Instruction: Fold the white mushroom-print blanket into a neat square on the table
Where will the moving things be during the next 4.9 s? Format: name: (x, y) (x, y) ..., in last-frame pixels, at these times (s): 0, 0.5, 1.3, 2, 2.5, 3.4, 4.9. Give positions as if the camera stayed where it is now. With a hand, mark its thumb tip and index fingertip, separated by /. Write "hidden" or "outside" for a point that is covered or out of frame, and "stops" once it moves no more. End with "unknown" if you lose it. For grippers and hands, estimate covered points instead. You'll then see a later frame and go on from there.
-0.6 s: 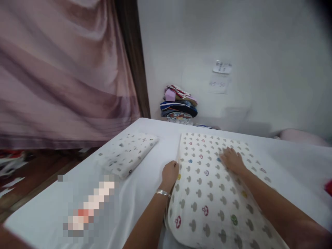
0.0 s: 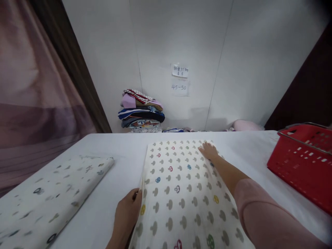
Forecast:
white mushroom-print blanket: (186, 188) (188, 184) (190, 185) (192, 196) (192, 195) (191, 195) (193, 191)
left hand: (140, 191)/(143, 192) (141, 194)/(144, 195) (141, 194)/(145, 197) (139, 196)/(144, 196) (137, 196)/(143, 196) (140, 192)/(143, 193) (141, 196)/(141, 200)
right hand: (200, 148)/(202, 145) (194, 145)/(196, 143) (156, 158)/(157, 157) (143, 197)/(143, 200) (142, 198)/(144, 198) (192, 200)/(191, 187) (203, 176)/(204, 165)

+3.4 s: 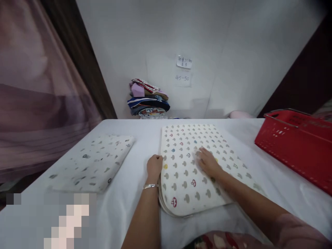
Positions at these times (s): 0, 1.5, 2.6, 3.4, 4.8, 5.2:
right hand: (198, 160)/(196, 154) (204, 148)/(205, 141) (191, 131)/(193, 127) (168, 134)/(169, 129) (259, 177)/(256, 174) (252, 182)/(255, 185)

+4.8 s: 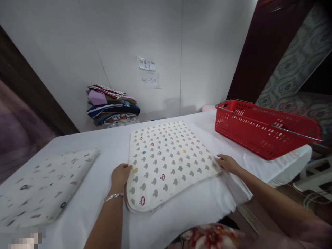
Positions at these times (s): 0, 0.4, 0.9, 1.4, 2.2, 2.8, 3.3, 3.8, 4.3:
white mushroom-print blanket: (165, 154) (166, 153) (167, 156) (175, 155) (171, 156) stops
left hand: (131, 166)/(130, 167) (132, 168)/(130, 168) (132, 170)/(132, 170) (136, 174)/(135, 173) (138, 175)/(138, 175) (137, 173)/(137, 174) (137, 173)/(137, 172) stops
right hand: (217, 158)/(216, 157) (213, 164)/(216, 166) (217, 161)/(216, 159) unknown

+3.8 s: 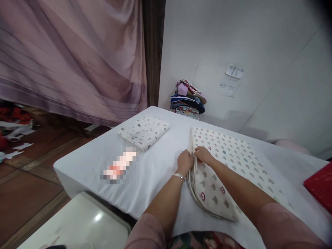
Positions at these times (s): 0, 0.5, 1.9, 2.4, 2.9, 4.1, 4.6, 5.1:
right hand: (195, 155)/(194, 152) (197, 155)/(196, 152) (198, 159)/(193, 155) (202, 157)/(196, 153) (209, 162)/(209, 155) (224, 143)/(224, 139) (228, 138)/(230, 136) (205, 135)/(205, 130)

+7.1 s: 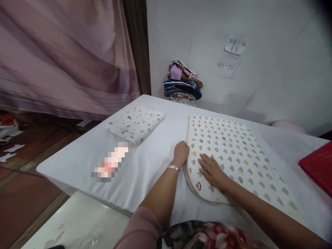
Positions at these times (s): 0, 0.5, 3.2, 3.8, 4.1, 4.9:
white mushroom-print blanket: (226, 152) (229, 156) (232, 156) (229, 158) (227, 155) (223, 154)
right hand: (201, 171)/(198, 160) (197, 199)/(191, 185) (208, 207)/(199, 191) unknown

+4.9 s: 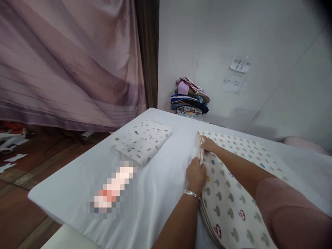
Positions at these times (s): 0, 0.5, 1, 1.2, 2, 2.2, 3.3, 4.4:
right hand: (203, 146)/(202, 136) (203, 144)/(197, 140) (202, 144)/(199, 143) (202, 143)/(200, 144) (201, 143)/(199, 143) (199, 141)/(196, 141) (196, 145)/(200, 147) (196, 145)/(198, 147)

